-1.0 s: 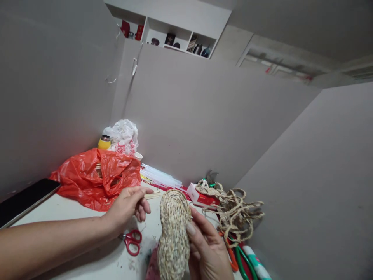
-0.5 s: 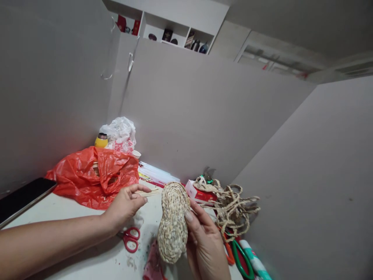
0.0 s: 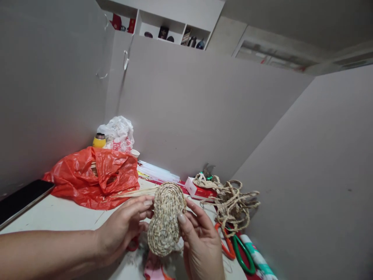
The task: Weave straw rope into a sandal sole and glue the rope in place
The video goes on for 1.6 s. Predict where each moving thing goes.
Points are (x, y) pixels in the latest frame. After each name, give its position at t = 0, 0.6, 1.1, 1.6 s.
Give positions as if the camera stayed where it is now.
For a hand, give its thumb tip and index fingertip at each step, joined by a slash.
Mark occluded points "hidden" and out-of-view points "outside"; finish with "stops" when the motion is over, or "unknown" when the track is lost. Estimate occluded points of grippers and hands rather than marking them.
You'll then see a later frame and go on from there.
woven straw sandal sole with rope tail: (166, 219) (151, 223) (149, 225) (150, 227)
left hand: (153, 205)/(162, 198) (159, 213)/(164, 208) (156, 216)/(164, 213) (156, 215)/(162, 214)
right hand: (181, 215)/(184, 201) (173, 220)/(174, 207) (169, 224)/(170, 218) (168, 226)/(168, 220)

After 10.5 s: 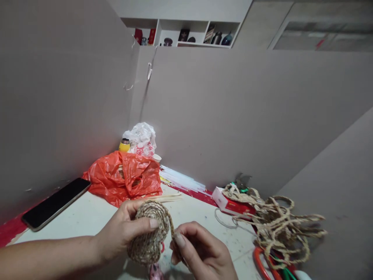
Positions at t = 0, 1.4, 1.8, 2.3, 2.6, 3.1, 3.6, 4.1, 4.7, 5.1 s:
woven straw sandal sole with rope tail: (149, 232) (152, 239) (151, 238) (152, 239) (151, 241) (153, 242) (153, 245) (152, 246) (146, 223) (138, 206)
left hand: (161, 222)/(163, 228) (161, 220)/(162, 223) (159, 219)/(161, 222) (164, 226)/(161, 227) (164, 226)/(160, 227) (167, 227)/(168, 230) (170, 234)/(168, 238) (168, 229)/(170, 235) (155, 202)/(155, 206) (143, 184)/(143, 186)
right hand: (177, 233)/(175, 245) (175, 237)/(169, 243) (172, 237)/(175, 236) (170, 239)/(173, 238) (168, 242)/(173, 246) (178, 230)/(177, 232) (173, 237)/(173, 243) (175, 233)/(178, 238) (173, 230)/(169, 214) (136, 231)/(141, 210)

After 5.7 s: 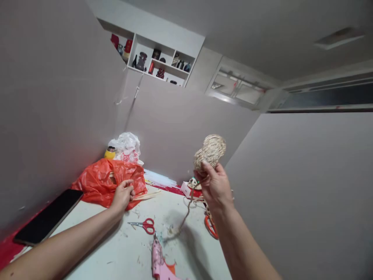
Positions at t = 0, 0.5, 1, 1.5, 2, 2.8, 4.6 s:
woven straw sandal sole with rope tail: (210, 155) (193, 168) (193, 175) (180, 185) (172, 185) (171, 181) (174, 194)
left hand: (135, 185)/(134, 181) (141, 193)/(139, 187) (158, 188)/(151, 177) (185, 194)/(162, 169) (179, 189)/(166, 172) (174, 184)/(167, 166) unknown
right hand: (203, 162)/(208, 162) (191, 179)/(195, 178) (191, 183)/(191, 183) (185, 196)/(181, 194) (177, 204)/(178, 195) (193, 195)/(188, 198) (187, 204)/(176, 220)

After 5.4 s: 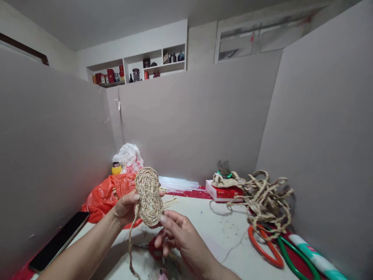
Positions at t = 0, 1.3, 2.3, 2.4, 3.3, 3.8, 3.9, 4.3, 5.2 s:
woven straw sandal sole with rope tail: (149, 198) (146, 184) (149, 187) (149, 188) (158, 219) (174, 212) (173, 217) stops
left hand: (140, 197)/(157, 191) (146, 190)/(151, 175) (148, 191)/(151, 178) (149, 192)/(151, 179) (150, 214)/(170, 204) (159, 202)/(162, 202) (160, 204)/(159, 202) (160, 208)/(162, 203) (162, 210)/(160, 207)
right hand: (158, 215)/(153, 223) (162, 215)/(155, 231) (156, 217)/(159, 232) (156, 217)/(159, 231) (181, 194)/(174, 193) (177, 201)/(172, 195) (174, 204)/(170, 196) (175, 206)/(170, 196) (176, 204)/(173, 198)

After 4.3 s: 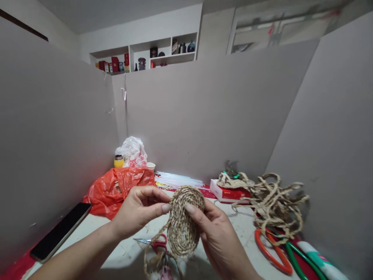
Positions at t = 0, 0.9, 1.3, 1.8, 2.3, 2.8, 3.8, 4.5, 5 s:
woven straw sandal sole with rope tail: (185, 221) (185, 220) (188, 228) (189, 229) (191, 229) (192, 228) (192, 232) (191, 235) (191, 235)
left hand: (171, 208)/(172, 203) (173, 210)/(170, 207) (175, 215)/(173, 212) (177, 218)/(173, 218) (177, 222)/(176, 225) (176, 222)/(182, 225) (178, 222)/(177, 223) (181, 226)/(176, 222) (181, 230)/(173, 221)
right hand: (186, 206)/(180, 194) (187, 204)/(183, 197) (184, 206)/(181, 205) (185, 206)/(182, 206) (188, 202)/(186, 202) (188, 204)/(185, 204) (187, 206)/(184, 203) (187, 207)/(183, 207) (185, 209)/(182, 210)

